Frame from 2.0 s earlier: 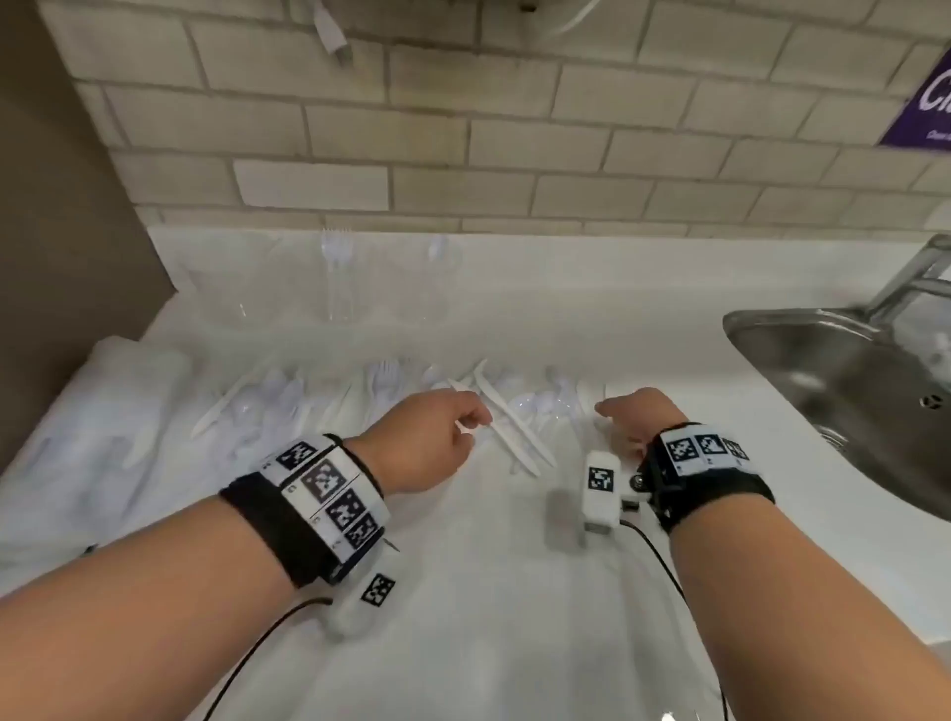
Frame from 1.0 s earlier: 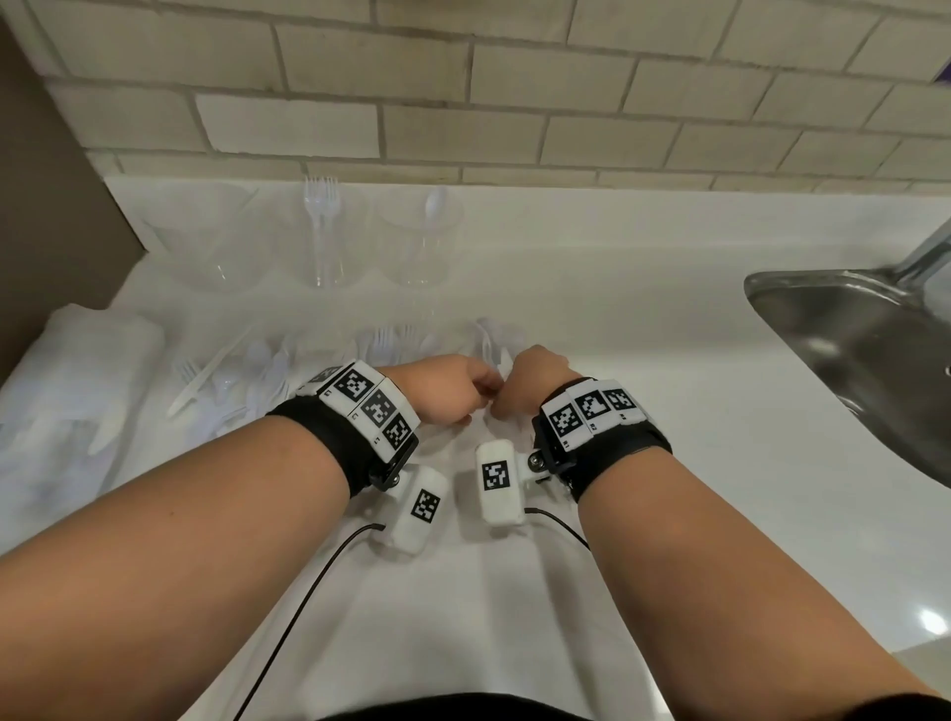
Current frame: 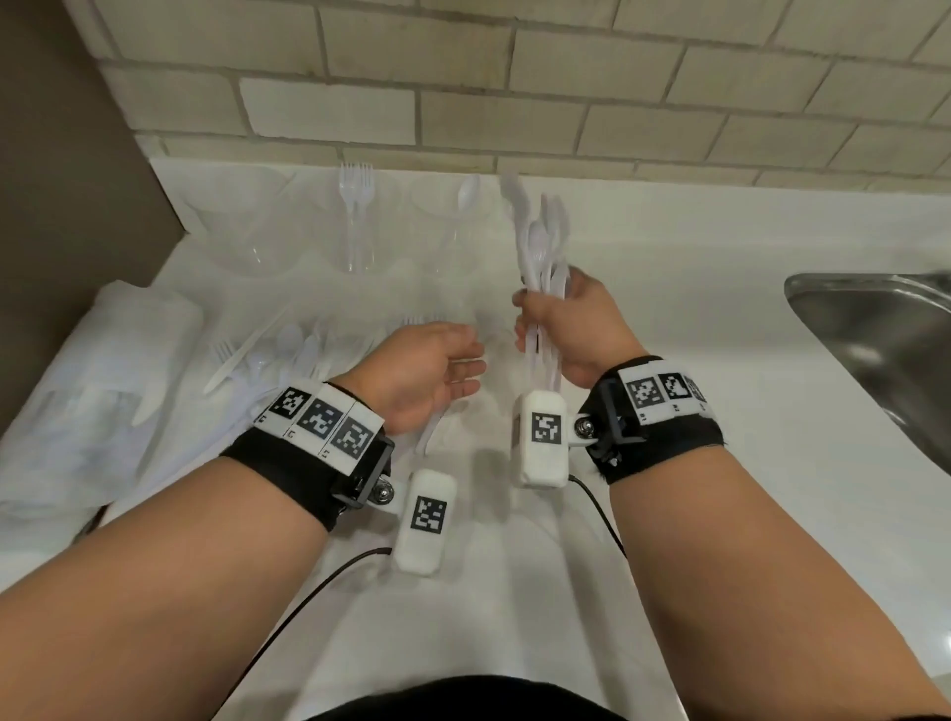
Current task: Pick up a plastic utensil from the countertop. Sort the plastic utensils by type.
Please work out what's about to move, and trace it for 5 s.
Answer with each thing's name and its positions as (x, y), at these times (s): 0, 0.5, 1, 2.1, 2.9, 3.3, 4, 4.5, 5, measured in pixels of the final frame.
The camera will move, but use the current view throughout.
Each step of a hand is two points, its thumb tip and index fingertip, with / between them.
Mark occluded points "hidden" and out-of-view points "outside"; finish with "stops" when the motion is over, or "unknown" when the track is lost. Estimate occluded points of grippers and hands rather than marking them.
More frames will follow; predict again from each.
bunch of white plastic utensils: (541, 268) (429, 195) (365, 237) (267, 288) (234, 321) (245, 330) (247, 336) (244, 341) (234, 325)
white plastic knives: hidden hidden hidden hidden (287, 296) (272, 230) (310, 181) (268, 242) (286, 203)
left hand: (475, 333)/(484, 337) (382, 307)/(438, 342) (326, 295)/(381, 302) (330, 292)/(337, 310) (285, 313)/(316, 308) (310, 331)/(298, 331) (300, 342)/(317, 323) (292, 342)/(307, 338) (274, 324)/(300, 320)
right hand: (519, 308)/(524, 289) (397, 258)/(410, 214) (321, 291)/(350, 262) (269, 398)/(275, 394) (286, 245)/(297, 270) (222, 245)/(269, 264) (294, 170)/(292, 186) (243, 265)/(267, 266) (265, 204)/(276, 208)

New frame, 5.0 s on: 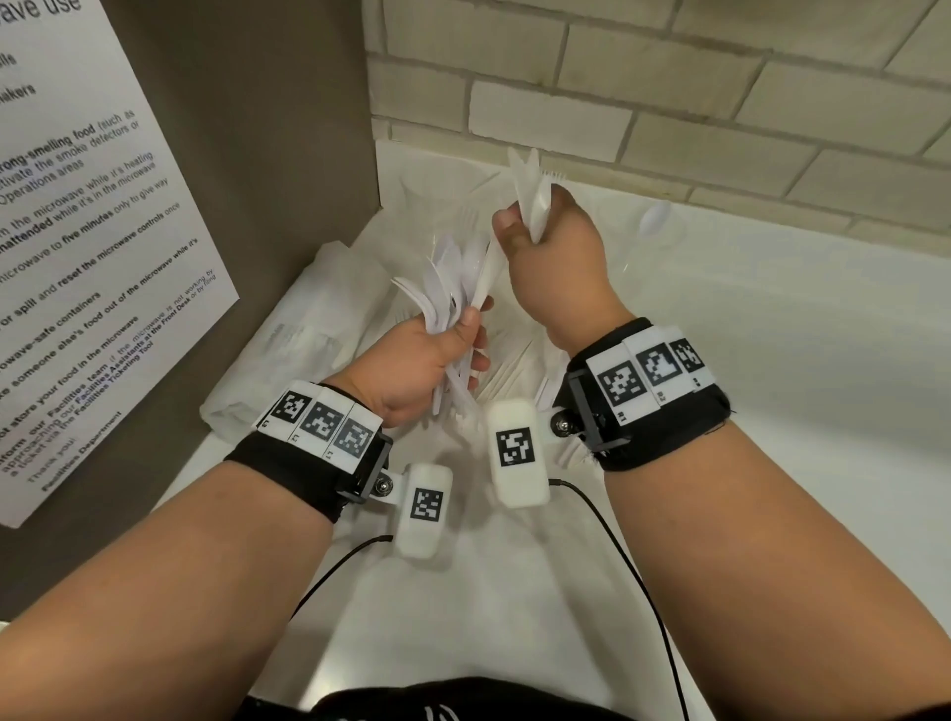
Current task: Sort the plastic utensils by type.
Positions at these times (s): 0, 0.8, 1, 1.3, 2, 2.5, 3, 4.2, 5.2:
bunch of white plastic utensils: (452, 305) (391, 294) (387, 295) (389, 290) (431, 282) (472, 305) (480, 295) (521, 317) (483, 300)
white plastic knives: (530, 205) (544, 56) (494, 57) (476, 115) (472, 162) (469, 194) stops
white plastic forks: hidden hidden hidden hidden hidden (579, 175) (525, 260) (574, 277) (583, 138)
left hand: (477, 311)/(496, 312) (417, 286)/(429, 297) (415, 284)/(427, 293) (414, 284)/(425, 292) (462, 276)/(467, 285) (500, 305)/(504, 315) (528, 299)/(522, 292) (547, 305)/(569, 313) (500, 296)/(507, 308)
right hand: (506, 203)/(509, 207) (533, 50)/(515, 34) (484, 56)/(468, 45) (448, 106)/(461, 97) (471, 147)/(465, 140) (585, 127)/(567, 126) (505, 268)/(499, 266) (559, 288)/(563, 296) (558, 142)/(572, 126)

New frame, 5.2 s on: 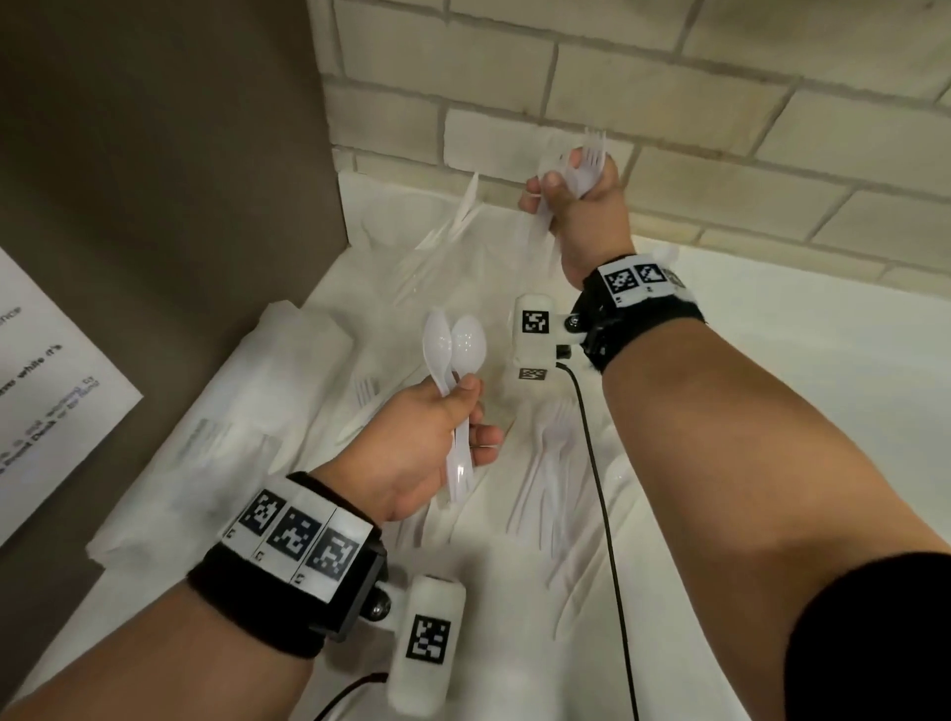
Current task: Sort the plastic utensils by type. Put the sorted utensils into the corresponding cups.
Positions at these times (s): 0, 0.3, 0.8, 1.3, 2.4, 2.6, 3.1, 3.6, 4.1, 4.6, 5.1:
bunch of white plastic utensils: (456, 384) (454, 387) (475, 383) (550, 442) (645, 289) (645, 289) (645, 289) (645, 289) (645, 289) (645, 289) hidden
white plastic forks: (576, 178) (556, 209) (525, 254) stops
bunch of white plastic utensils: (562, 483) (562, 483) (562, 483) (562, 483) (562, 483) (562, 483) (562, 483) (574, 475) (561, 438) (544, 418) (609, 267)
left hand: (477, 379)/(486, 395) (477, 380)/(485, 397) (500, 374)/(512, 397) (582, 463)/(592, 506) (517, 444)/(523, 446) (533, 463)/(543, 443) (547, 489)/(562, 458) (568, 424)/(565, 457) (565, 409)/(569, 451) (535, 404)/(561, 461) (449, 369)/(506, 438)
right hand: (547, 183)/(563, 167) (525, 200)/(544, 183) (529, 274)/(522, 266) (536, 392)/(520, 374) (706, 232)/(734, 211) (700, 376)/(701, 364) (711, 536)/(718, 527) (536, 491)/(591, 515) (529, 476)/(546, 475) (532, 459)/(544, 448) (550, 313)/(557, 284)

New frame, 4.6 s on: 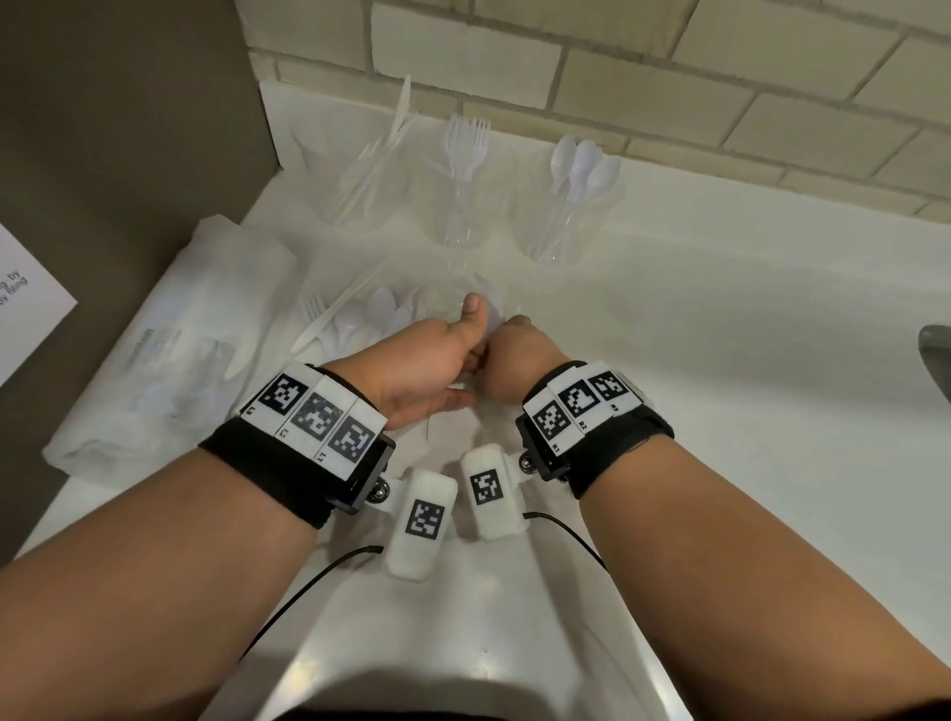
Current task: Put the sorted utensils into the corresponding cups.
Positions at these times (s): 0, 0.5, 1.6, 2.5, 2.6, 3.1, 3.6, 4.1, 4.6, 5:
bunch of white plastic utensils: (490, 320) (533, 139) (483, 197) (379, 295) (374, 296) (365, 291) (367, 228) (319, 242) (368, 284) (375, 287)
left hand: (479, 291)/(507, 349) (396, 262)/(456, 331) (368, 271)/(419, 274) (289, 128)/(390, 164) (291, 136)/(405, 198) (398, 243)/(379, 213) (392, 261)/(402, 248) (359, 243)/(363, 269) (396, 294)/(390, 321) (402, 298)/(398, 319)
right hand: (482, 360)/(493, 352) (485, 190)/(489, 156) (381, 229)/(394, 219) (343, 350)/(362, 349) (335, 345)/(355, 347) (333, 358)/(342, 348) (351, 318)/(361, 333) (401, 172)/(418, 181) (389, 186)/(386, 188) (406, 153)/(409, 167)

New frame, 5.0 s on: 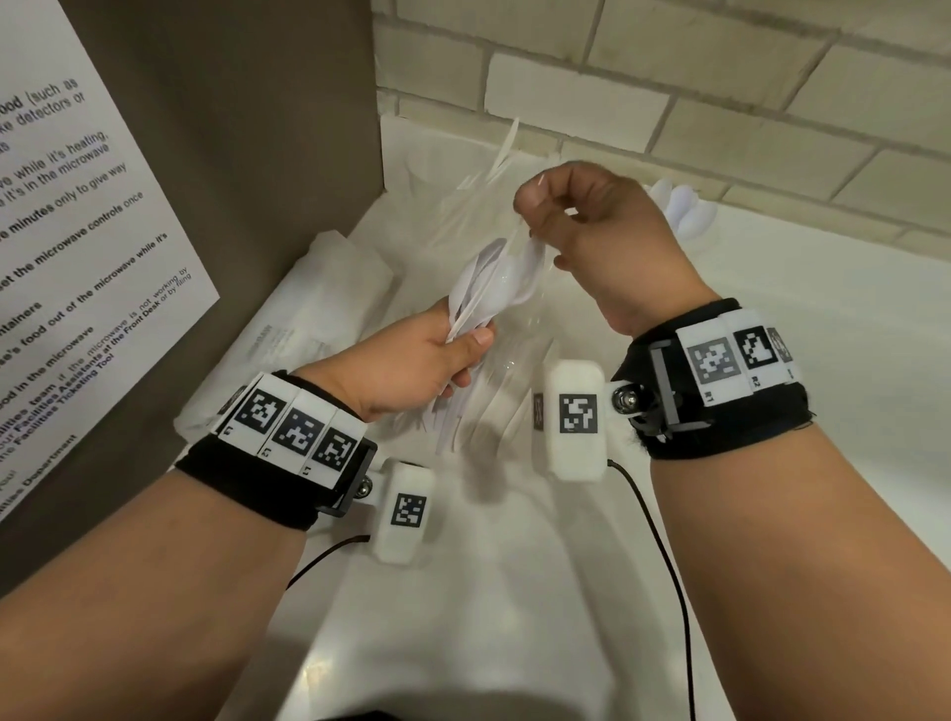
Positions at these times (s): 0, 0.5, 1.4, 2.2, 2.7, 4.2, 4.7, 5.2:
bunch of white plastic utensils: (475, 312) (470, 313) (451, 294) (422, 301) (390, 298) (477, 308) (459, 311) (468, 315)
white plastic knives: (520, 238) (595, 190) (510, 261) (592, 208) (530, 29) (428, 178) stops
white plastic forks: hidden hidden hidden hidden hidden (523, 297) (517, 310) (574, 287)
left hand: (494, 323)/(488, 343) (484, 323)/(469, 327) (482, 291)/(488, 309) (442, 293)/(448, 311) (409, 293)/(420, 300) (517, 308)/(520, 332) (492, 300)/(519, 319) (491, 313)/(492, 287)
right hand: (520, 193)/(520, 205) (592, 120)/(574, 154) (479, 266)/(483, 261) (575, 171)/(569, 164) outside (523, 256)/(515, 243) (507, 270)/(501, 271) (510, 228)/(533, 247)

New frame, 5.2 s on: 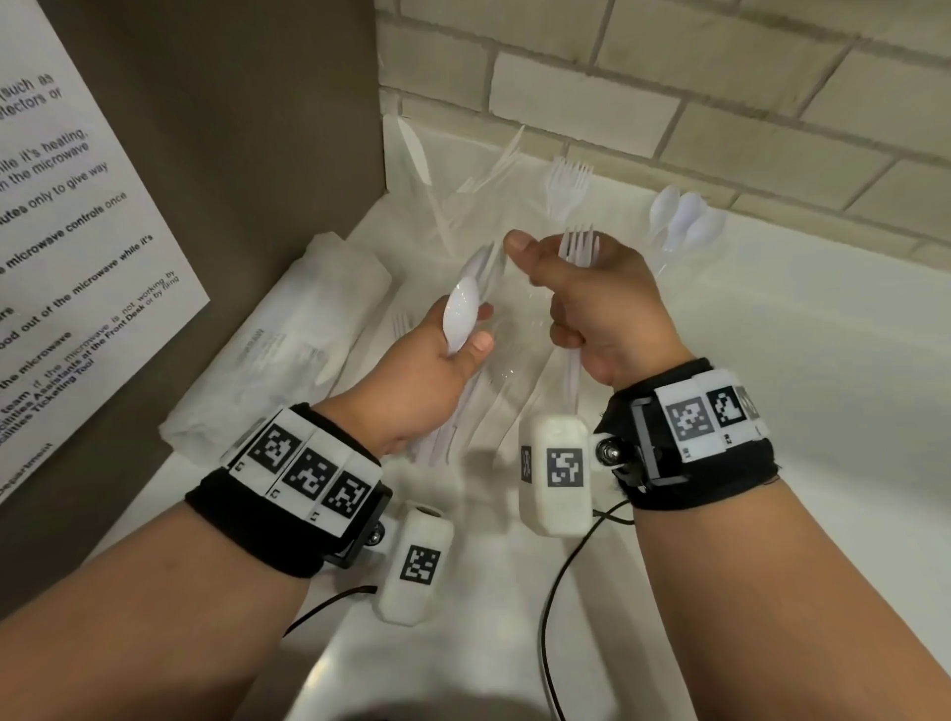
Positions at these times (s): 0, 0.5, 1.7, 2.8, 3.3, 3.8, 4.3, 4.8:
bunch of white plastic utensils: (465, 324) (477, 331) (447, 315) (480, 333) (495, 344) (799, 125) (674, 232) (674, 232)
white plastic forks: (575, 297) (562, 293) (662, 129) (560, 196) stops
left hand: (488, 323)/(491, 295) (489, 332)/(507, 344) (472, 312)/(464, 346) (516, 329)/(510, 372) (548, 403)/(522, 389) (442, 327)/(442, 321) (404, 327)/(420, 314) (411, 418)/(412, 331)
right hand: (510, 236)/(534, 254) (516, 276)/(503, 256) (658, 90)/(662, 82) (498, 278)/(489, 214) (476, 316)/(472, 305) (842, 78)/(854, 55) (685, 181)/(683, 166) (531, 283)/(510, 264)

